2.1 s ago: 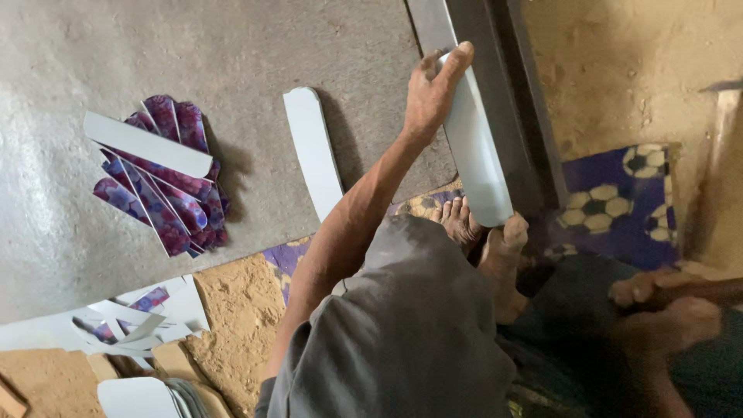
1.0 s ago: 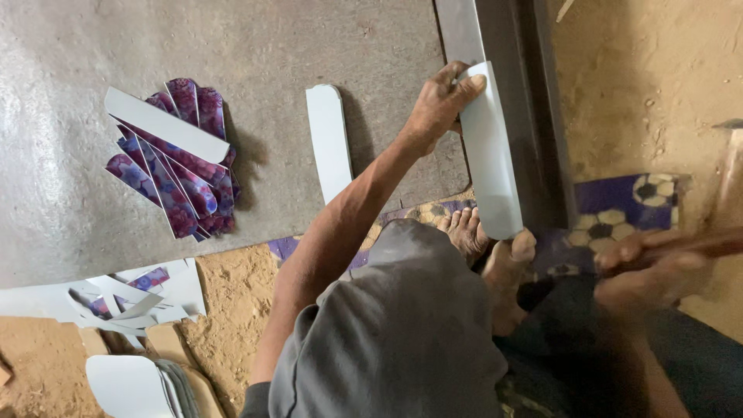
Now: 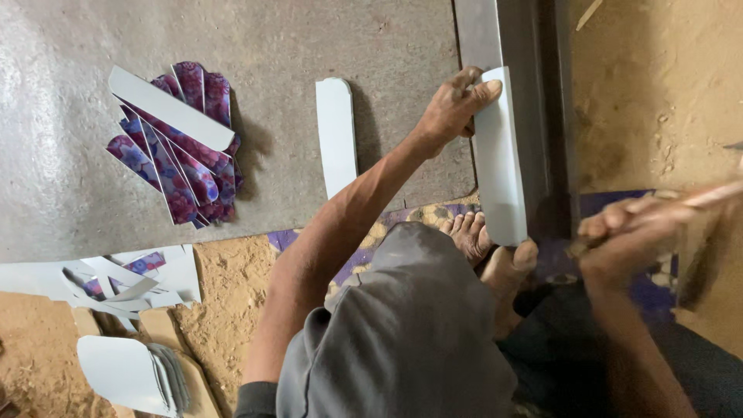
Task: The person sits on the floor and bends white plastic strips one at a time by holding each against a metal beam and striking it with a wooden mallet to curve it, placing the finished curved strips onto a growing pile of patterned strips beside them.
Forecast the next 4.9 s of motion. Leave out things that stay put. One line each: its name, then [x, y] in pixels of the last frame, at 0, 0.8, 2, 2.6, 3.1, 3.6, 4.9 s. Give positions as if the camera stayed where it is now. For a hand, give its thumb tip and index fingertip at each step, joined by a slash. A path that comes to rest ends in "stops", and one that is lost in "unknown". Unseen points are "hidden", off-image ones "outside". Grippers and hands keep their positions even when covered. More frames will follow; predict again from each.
wooden mallet: [708, 197] [578, 163] hidden [693, 254] [720, 217] [668, 78] [573, 162]
white strip with purple floral side: [500, 156] [488, 150] [482, 79] [486, 77] [492, 105] [501, 119] [463, 48]
left hand: [495, 84]/[488, 85] [493, 234]/[483, 169] [495, 160]/[477, 83] [497, 152]/[472, 75] [508, 192]/[489, 115] [516, 210]/[503, 135] [450, 67]/[468, 90]
right hand: [658, 204]/[611, 209] [565, 255]/[564, 267] [667, 238]/[632, 229] [693, 276]/[634, 264] [693, 245]/[639, 245] [637, 191]/[613, 215] [485, 157]/[471, 139]

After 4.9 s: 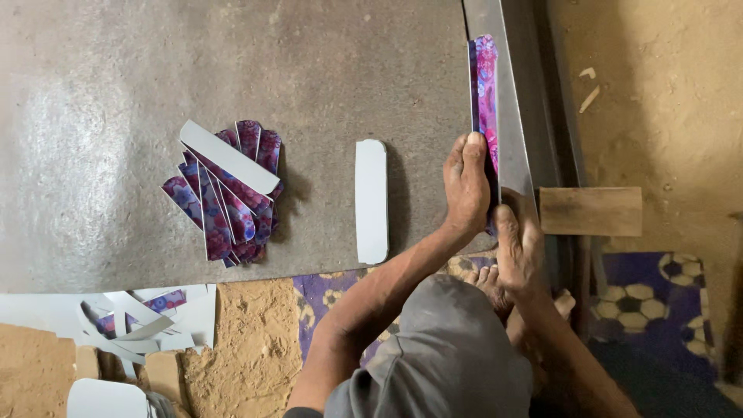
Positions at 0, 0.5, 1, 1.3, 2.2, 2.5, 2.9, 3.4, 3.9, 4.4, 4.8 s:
white strip with purple floral side: [485, 122] [470, 139] [467, 156] [464, 170] [492, 177] [480, 170] [458, 163] [474, 171] [484, 172] [471, 156] [469, 155]
white strip with purple floral side: hidden hidden hidden hidden hidden hidden hidden hidden [433, 161] [446, 150] [456, 155]
left hand: [474, 136]/[488, 156] [457, 140]/[474, 151] [480, 207]/[464, 171] [458, 215]/[455, 180] [486, 189]/[488, 198] [480, 200]/[480, 202] [451, 160]/[474, 167] [463, 173]/[474, 186] [452, 209]/[454, 185] [443, 197]/[438, 187] [446, 203]/[445, 197]
right hand: [507, 213]/[492, 198] [488, 214]/[480, 228] [481, 219]/[479, 208] [482, 233]/[477, 222] [499, 259]/[499, 253] [479, 237]/[492, 210] [478, 235]/[474, 218] [483, 234]/[478, 219] [495, 234]/[491, 223] [467, 216]/[488, 191] [464, 208]/[468, 205]

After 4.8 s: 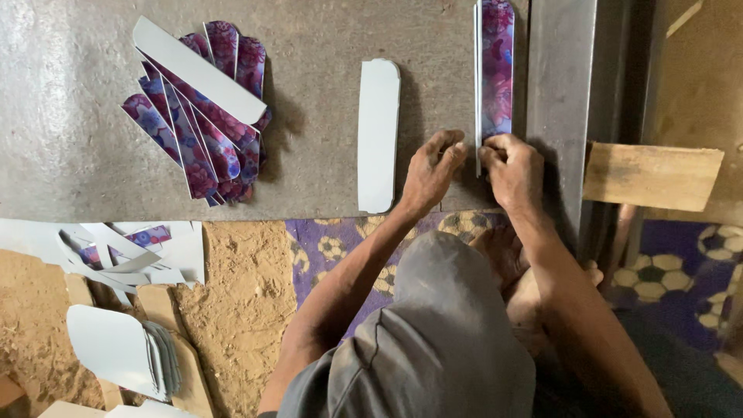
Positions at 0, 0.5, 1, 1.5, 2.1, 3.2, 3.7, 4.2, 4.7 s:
white strip with purple floral side: [496, 84] [505, 78] [462, 88] [472, 107] [462, 102] [469, 116] [470, 121] [475, 111] [507, 107]
left hand: [462, 143]/[460, 134] [463, 128]/[469, 123] [447, 108]/[463, 119] [459, 99]/[478, 129] [451, 90]/[471, 115] [463, 109]/[475, 118] [455, 109]/[472, 121] [465, 108]/[482, 125] [508, 184]/[483, 118]
right hand: [480, 149]/[485, 145] [489, 172]/[491, 173] [488, 180]/[471, 167] [482, 189]/[474, 208] [495, 201]/[487, 190] [490, 206]/[486, 198] [475, 216]/[476, 210] [488, 204]/[478, 188] [506, 205]/[501, 186]

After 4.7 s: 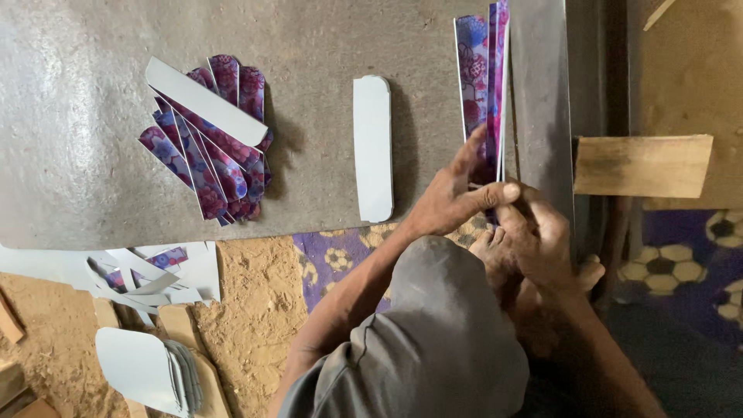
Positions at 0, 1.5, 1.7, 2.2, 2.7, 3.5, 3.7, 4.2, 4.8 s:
white strip with purple floral side: [498, 110] [485, 105] [483, 115] [232, 134] [212, 125] [202, 123] [206, 112] stops
white strip with purple floral side: [474, 95] [473, 103] [471, 111] [218, 139] [223, 125] [227, 98] stops
white strip with rounded corners: [373, 149] [373, 149] [373, 149] [373, 149] [373, 149] [373, 149] [373, 149] [374, 145] [437, 100]
left hand: [504, 185]/[477, 123] [486, 127]/[469, 124] [479, 134]/[471, 145] [229, 143]/[186, 138] [270, 112]/[245, 107] [203, 156]/[184, 147] [244, 159]/[235, 163] [400, 176]/[359, 141] [439, 148]/[411, 106]
right hand: [505, 207]/[501, 188] [487, 154]/[507, 130] [489, 155]/[489, 142] [515, 212]/[529, 181] [510, 222]/[519, 201] [505, 218]/[512, 197] [503, 219]/[508, 198] [524, 248]/[526, 226] [484, 230]/[486, 195]

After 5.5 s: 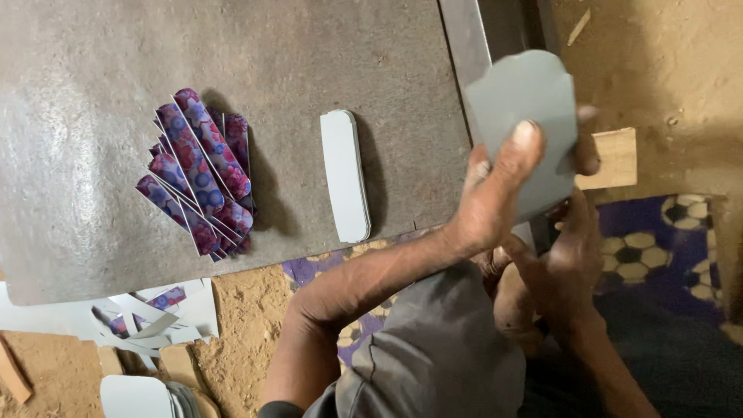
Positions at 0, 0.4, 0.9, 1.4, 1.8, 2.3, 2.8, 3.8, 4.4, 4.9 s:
wooden mallet: [601, 160] [601, 160] [601, 160] [566, 174] [591, 158] [697, 130] [713, 249] hidden [724, 238] [582, 150]
white strip with rounded corners: [525, 137] [538, 121] [480, 129] [431, 96] [470, 84] [467, 86] [470, 91] [467, 84] [466, 81] [484, 144]
left hand: [527, 147]/[569, 136] [543, 160]/[571, 149] [480, 209]/[486, 196] [452, 151]/[436, 142] [482, 142]/[468, 131] [484, 142]/[473, 133] [483, 142]/[471, 133] [482, 141]/[472, 134] [479, 140]/[472, 135] [497, 198]/[490, 188]
right hand: [500, 225]/[556, 183] [539, 218]/[563, 188] [513, 220]/[512, 209] [574, 273]/[582, 261] [588, 268]/[586, 287] [668, 285]/[643, 277] [671, 274]/[648, 265] outside/[710, 335] [670, 265]/[617, 272] [594, 259]/[612, 273]

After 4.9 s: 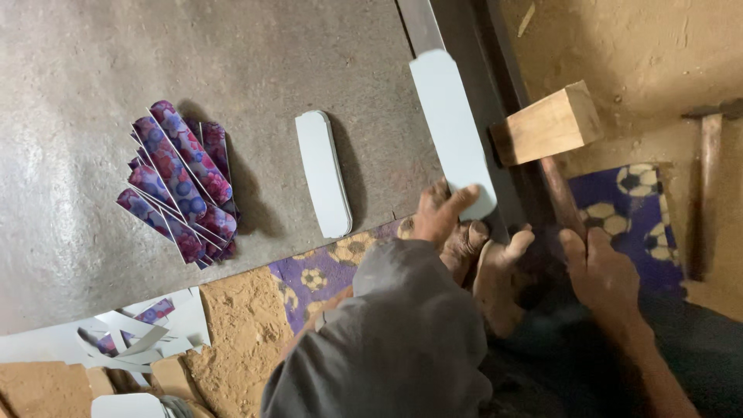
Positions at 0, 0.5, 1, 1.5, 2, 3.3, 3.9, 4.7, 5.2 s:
wooden mallet: [546, 135] [557, 141] [580, 112] [632, 77] [686, 219] [551, 94] [571, 130] [591, 168] [622, 135]
white strip with rounded corners: [453, 135] [467, 162] [469, 168] [467, 169] [466, 169] [466, 169] [458, 170] stops
left hand: [471, 186]/[465, 177] [476, 195]/[480, 192] [457, 112]/[459, 105] [453, 114]/[450, 105] [451, 114]/[448, 104] [452, 113]/[451, 109] [458, 159]/[463, 164] [452, 159]/[458, 167] [453, 160]/[457, 175]
right hand: [566, 236]/[584, 249] [572, 250]/[576, 263] [584, 214]/[564, 232] [621, 207]/[599, 222] [662, 232]/[630, 237] [566, 198]/[561, 216] [656, 303]/[627, 281] [594, 283]/[608, 279] [601, 252]/[587, 260]

